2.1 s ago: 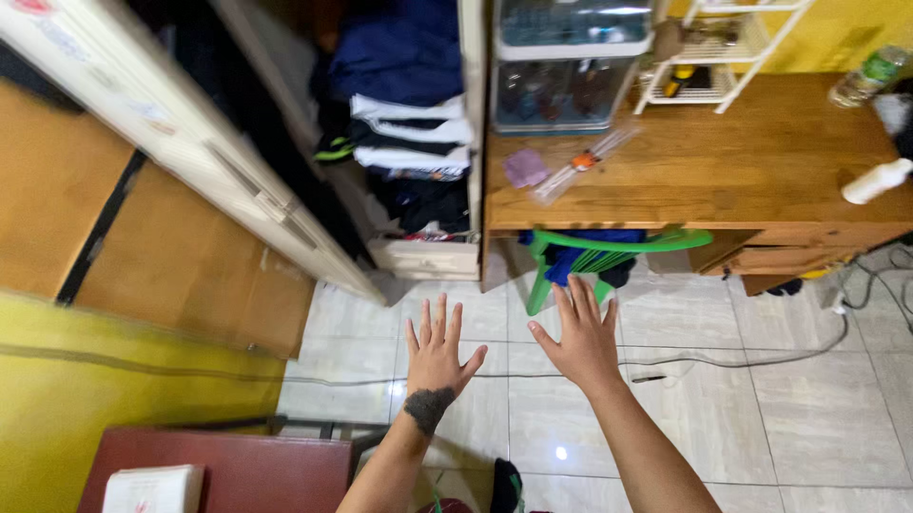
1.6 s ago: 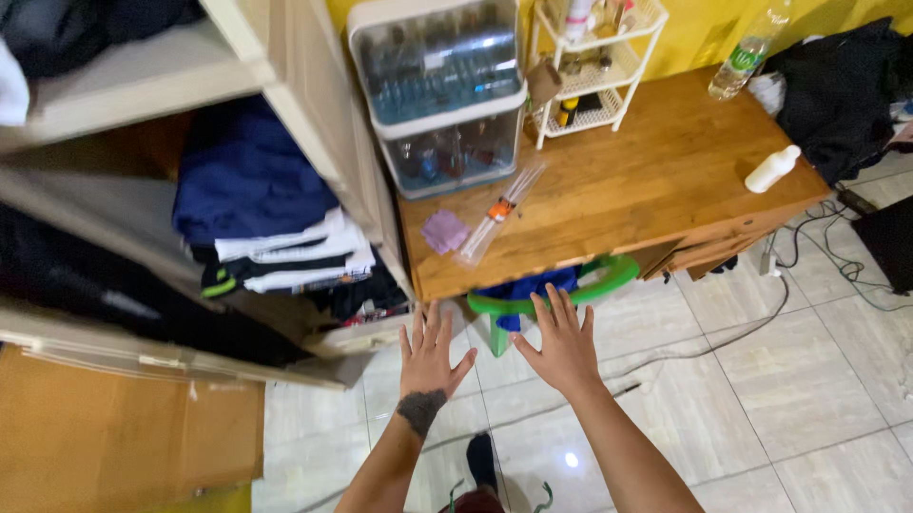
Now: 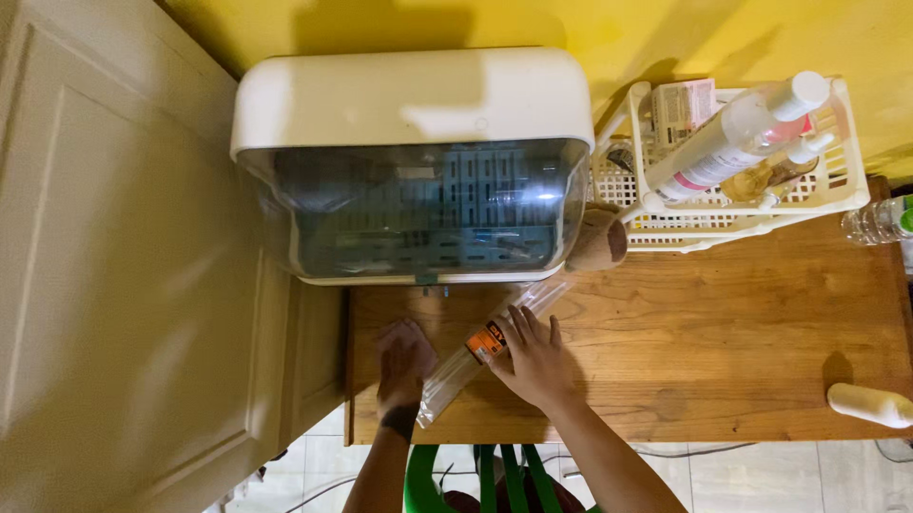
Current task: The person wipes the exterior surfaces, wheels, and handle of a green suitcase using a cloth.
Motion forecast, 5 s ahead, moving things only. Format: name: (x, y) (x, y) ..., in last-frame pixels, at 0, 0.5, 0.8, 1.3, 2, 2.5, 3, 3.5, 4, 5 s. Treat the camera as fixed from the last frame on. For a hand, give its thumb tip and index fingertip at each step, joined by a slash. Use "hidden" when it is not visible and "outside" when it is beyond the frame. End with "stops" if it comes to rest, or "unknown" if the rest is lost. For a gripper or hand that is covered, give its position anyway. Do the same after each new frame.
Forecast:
lilac cleaning cloth: (408, 346) (490, 373) (474, 424) outside outside outside outside outside outside outside
green ribbed suitcase: hidden hidden hidden (28, 511) (28, 511) (28, 511) (28, 511) (2, 506) (21, 502) outside
left hand: (418, 361)/(411, 342) (476, 360)/(487, 342) (475, 396)/(477, 371) (319, 471)/(313, 449) outside outside outside outside outside outside
right hand: (487, 357)/(500, 316) (514, 374)/(526, 325) (506, 388)/(500, 370) (327, 500)/(300, 457) outside outside outside outside outside outside

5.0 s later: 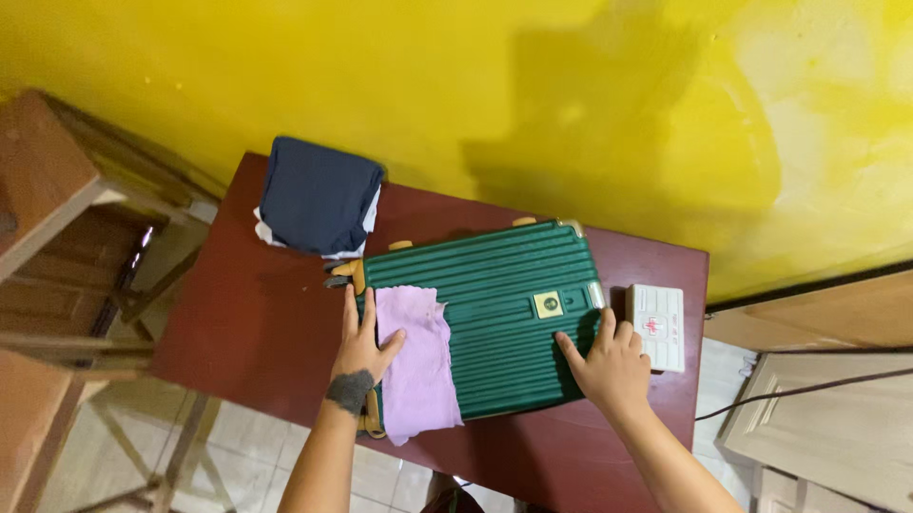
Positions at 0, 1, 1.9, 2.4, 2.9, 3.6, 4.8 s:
lilac cleaning cloth: (415, 362) (482, 354) (413, 344) (580, 321) (434, 342) (545, 295) (450, 308)
left hand: (403, 332)/(366, 286) (408, 299)/(392, 262) (386, 287)/(375, 257) (391, 285)/(378, 258) (388, 285)/(377, 258) (394, 286)/(379, 256) (377, 303)/(357, 274)
right hand: (560, 339)/(607, 311) (491, 353)/(505, 298) (394, 332)/(390, 289) (579, 307)/(603, 274) (419, 340)/(422, 291) (544, 274)/(565, 241) (441, 305)/(448, 258)

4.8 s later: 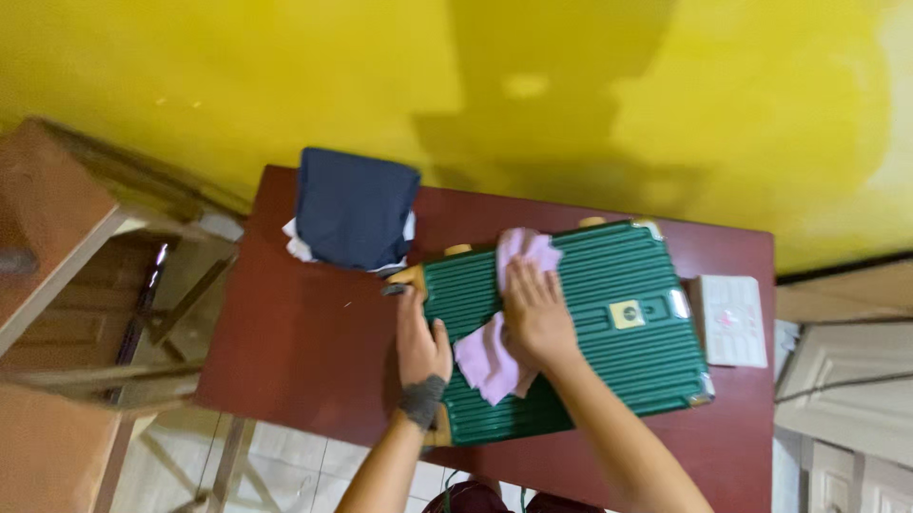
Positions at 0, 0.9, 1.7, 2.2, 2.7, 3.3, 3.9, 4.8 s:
lilac cleaning cloth: (509, 316) (497, 300) (505, 356) (546, 355) (671, 361) (483, 386) (433, 365) (574, 331)
left hand: (437, 318)/(414, 289) (430, 325)/(415, 293) (457, 299)/(445, 268) (497, 319)/(479, 278) (506, 339)/(494, 301) (449, 369)/(442, 343) (389, 347)/(376, 320) (514, 379)/(510, 373)
right hand: (505, 317)/(512, 266) (502, 291)/(495, 247) (512, 355)/(514, 307) (555, 361)/(558, 313) (677, 365)/(691, 327) (502, 422)/(485, 373) (419, 371)/(418, 325) (597, 333)/(621, 316)

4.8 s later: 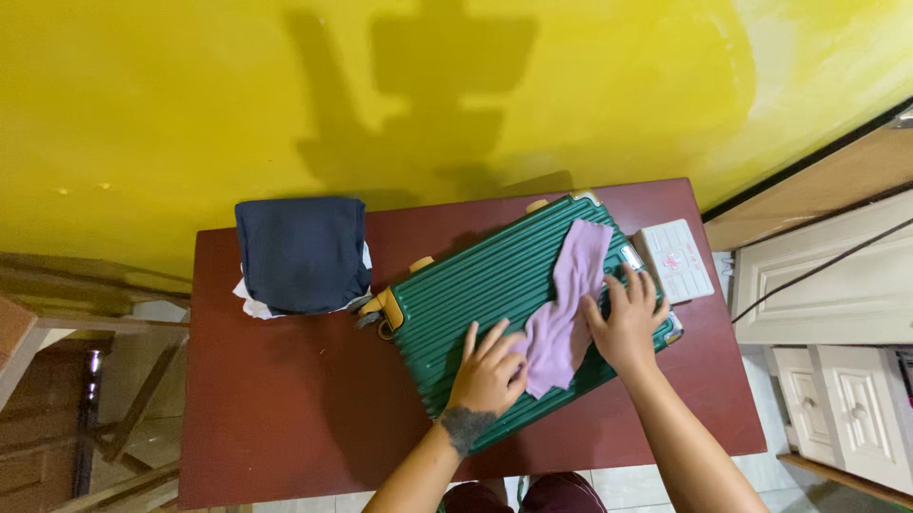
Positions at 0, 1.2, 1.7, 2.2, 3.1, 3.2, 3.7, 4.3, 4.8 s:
lilac cleaning cloth: (566, 308) (581, 315) (599, 231) (565, 312) (555, 282) (563, 267) (624, 232) (629, 227) (634, 257)
green ribbed suitcase: (525, 321) (525, 321) (525, 321) (525, 321) (548, 317) (548, 316) (539, 318) (537, 314) (528, 325)
left hand: (524, 370)/(519, 365) (570, 343)/(550, 329) (561, 283)/(565, 252) (592, 378)/(571, 365) (522, 318)/(491, 293) (522, 318)/(489, 294) (449, 349)/(393, 349) (445, 341)/(392, 336) (454, 346)/(392, 342)
right hand: (587, 304)/(604, 282) (612, 279)/(603, 258) (642, 290)/(637, 272) (630, 364)/(597, 347) (552, 320)/(539, 280) (571, 295)/(559, 260) (631, 243)/(612, 235) (638, 242)/(617, 240) (611, 285)/(608, 249)

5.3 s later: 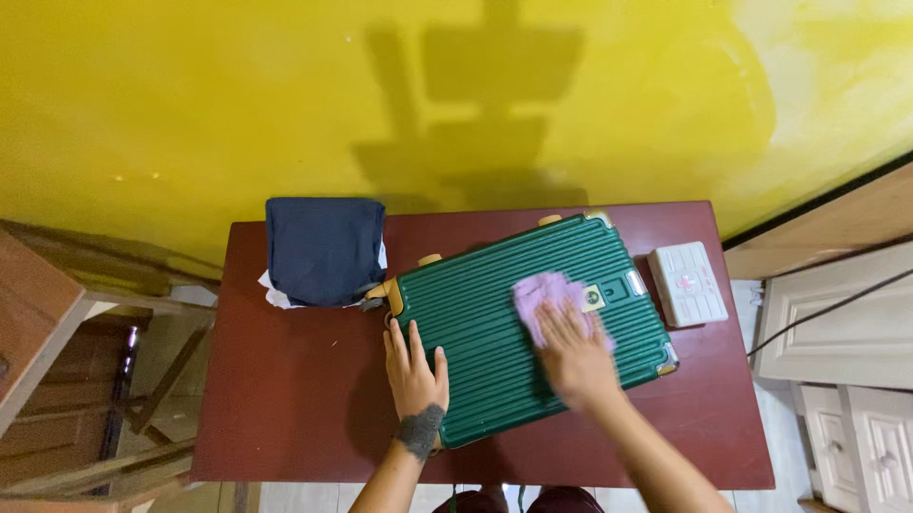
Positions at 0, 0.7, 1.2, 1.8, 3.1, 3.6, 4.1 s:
lilac cleaning cloth: (556, 312) (649, 259) (635, 243) (699, 235) (599, 305) (495, 306) (566, 254)
green ribbed suitcase: (526, 329) (532, 328) (537, 316) (550, 278) (552, 317) (554, 317) (539, 309)
left hand: (438, 347)/(411, 319) (429, 324)/(400, 312) (424, 308)/(415, 310) (451, 344)/(417, 317) (452, 304)/(445, 277) (437, 308)/(426, 277) (441, 312)/(433, 282)
right hand: (542, 348)/(538, 310) (648, 273)/(645, 262) (613, 237)/(608, 250) (711, 254)/(690, 225) (554, 351)/(586, 295) (470, 362)/(472, 308) (533, 279)/(542, 241)

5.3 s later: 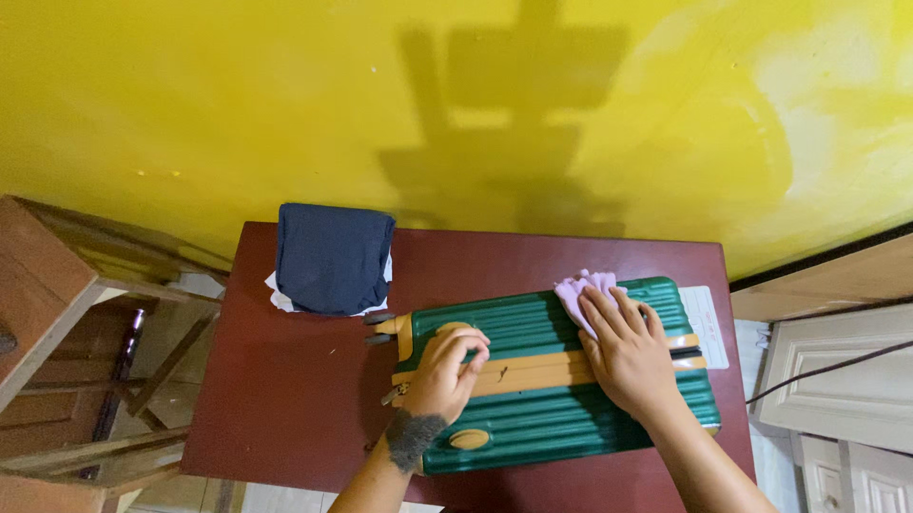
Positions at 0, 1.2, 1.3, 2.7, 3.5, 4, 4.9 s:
lilac cleaning cloth: (591, 301) (689, 284) (693, 282) (712, 419) (661, 346) (557, 339) (511, 349)
green ribbed suitcase: (552, 373) (565, 397) (565, 397) (568, 454) (529, 364) stops
left hand: (486, 354)/(481, 350) (440, 332)/(438, 325) (440, 335)/(438, 326) (407, 443)/(423, 408) (421, 415)/(394, 354) (448, 371)/(418, 338) (440, 360)/(423, 339)
right hand: (584, 334)/(584, 296) (718, 288)/(694, 299) (720, 289)/(702, 303) (730, 437)/(699, 433) (679, 357)/(658, 349) (537, 378)/(532, 339) (489, 391)/(486, 346)

